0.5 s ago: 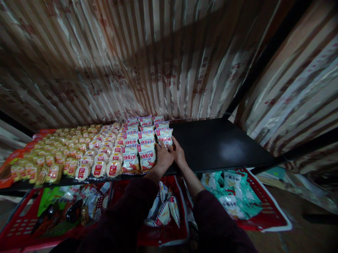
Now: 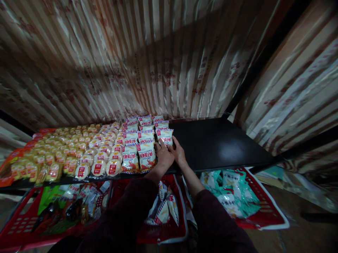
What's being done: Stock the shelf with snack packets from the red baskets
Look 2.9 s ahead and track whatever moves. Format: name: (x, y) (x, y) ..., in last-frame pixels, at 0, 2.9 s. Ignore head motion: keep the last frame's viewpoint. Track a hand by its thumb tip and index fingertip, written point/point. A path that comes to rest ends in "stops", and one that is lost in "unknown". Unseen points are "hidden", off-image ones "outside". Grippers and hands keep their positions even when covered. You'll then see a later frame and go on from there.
left hand: (169, 148)/(160, 141) (156, 212)/(152, 209)
right hand: (169, 146)/(172, 137) (156, 196)/(156, 195)

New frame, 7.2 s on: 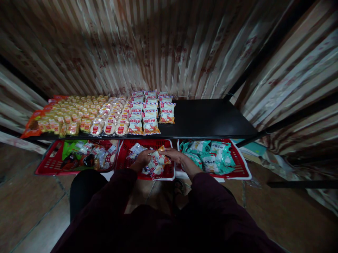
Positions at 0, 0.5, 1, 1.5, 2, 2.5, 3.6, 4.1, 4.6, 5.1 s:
white and orange snack packet with striped edges: (157, 159) (156, 154) (152, 156) (155, 160) (155, 160) (156, 159) (165, 143) (166, 146) (168, 145) (173, 142)
right hand: (158, 152)/(158, 154) (159, 148)/(158, 150) (158, 153)/(159, 152) (154, 157)/(153, 157) (155, 157)/(155, 156) (157, 157)/(156, 155) (169, 140)/(165, 138) (170, 144)/(166, 141) (172, 143)/(169, 140) (177, 138)/(174, 136)

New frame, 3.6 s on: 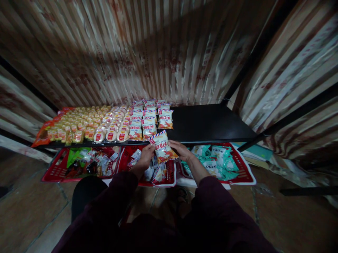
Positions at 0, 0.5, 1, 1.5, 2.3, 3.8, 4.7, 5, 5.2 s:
white and orange snack packet with striped edges: (163, 148) (164, 151) (166, 150) (171, 146) (175, 141) (167, 145) (168, 141) (170, 139) (171, 138)
left hand: (157, 144)/(158, 146) (157, 146)/(155, 150) (159, 148)/(156, 150) (163, 145)/(162, 148) (169, 141)/(169, 144) (164, 145)/(168, 140) (162, 134)/(169, 133) (166, 132)/(170, 131) (168, 132)/(167, 130)
right hand: (167, 144)/(164, 143) (167, 148)/(164, 145) (169, 147)/(167, 145) (174, 142)/(171, 141) (177, 138)/(175, 136) (174, 140)/(170, 140) (174, 138)/(171, 138) stops

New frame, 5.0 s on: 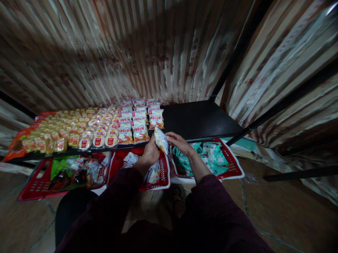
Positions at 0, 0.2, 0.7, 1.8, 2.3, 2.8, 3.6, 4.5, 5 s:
white and orange snack packet with striped edges: (161, 141) (162, 140) (163, 137) (162, 134) (162, 133) (160, 129) (160, 126) stops
left hand: (156, 133)/(160, 132) (158, 134)/(157, 131) (164, 135)/(161, 132) (161, 133)/(159, 134) (159, 131)/(157, 132) (157, 134)/(154, 130) (158, 136)/(154, 126) (159, 133)/(155, 124) (159, 137)/(155, 124)
right hand: (166, 138)/(164, 137) (166, 138)/(164, 137) (165, 142)/(163, 134) (164, 135)/(162, 134) (164, 131)/(161, 132) (162, 128)/(160, 128) (162, 125)/(160, 125) (162, 124)/(160, 124) (163, 125)/(166, 120)

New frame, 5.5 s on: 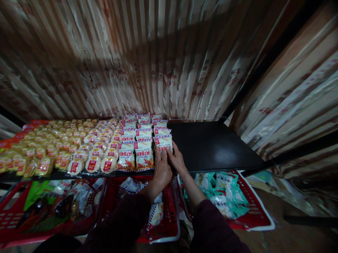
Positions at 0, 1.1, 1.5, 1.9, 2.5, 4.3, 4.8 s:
white and orange snack packet with striped edges: (156, 214) (156, 214) (156, 214) (156, 214) (156, 214) (149, 209) (146, 203)
left hand: (167, 164)/(164, 148) (166, 166)/(164, 148) (167, 170)/(166, 151) (167, 176)/(167, 159) (153, 200)/(157, 191) unknown
right hand: (167, 147)/(170, 140) (167, 148)/(170, 141) (170, 149)/(173, 143) (171, 155)/(169, 148) (149, 186)/(145, 186) (150, 208)/(149, 203) (147, 204)/(147, 198)

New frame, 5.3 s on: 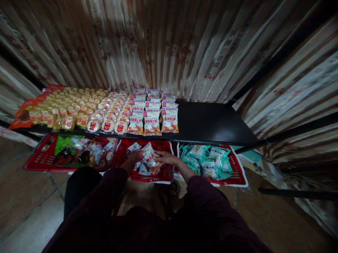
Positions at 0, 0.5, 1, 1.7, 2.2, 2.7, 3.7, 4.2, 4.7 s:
white and orange snack packet with striped edges: (151, 158) (151, 159) (152, 158) (154, 155) (155, 153) (163, 145) (179, 133) (189, 131) (195, 128)
right hand: (153, 159)/(151, 158) (152, 156)/(150, 156) (152, 156)/(151, 154) (154, 152)/(154, 150) (156, 152)/(154, 148) (167, 141)/(162, 139) (189, 129)/(183, 135) (198, 126)/(188, 125) (205, 125)/(193, 124)

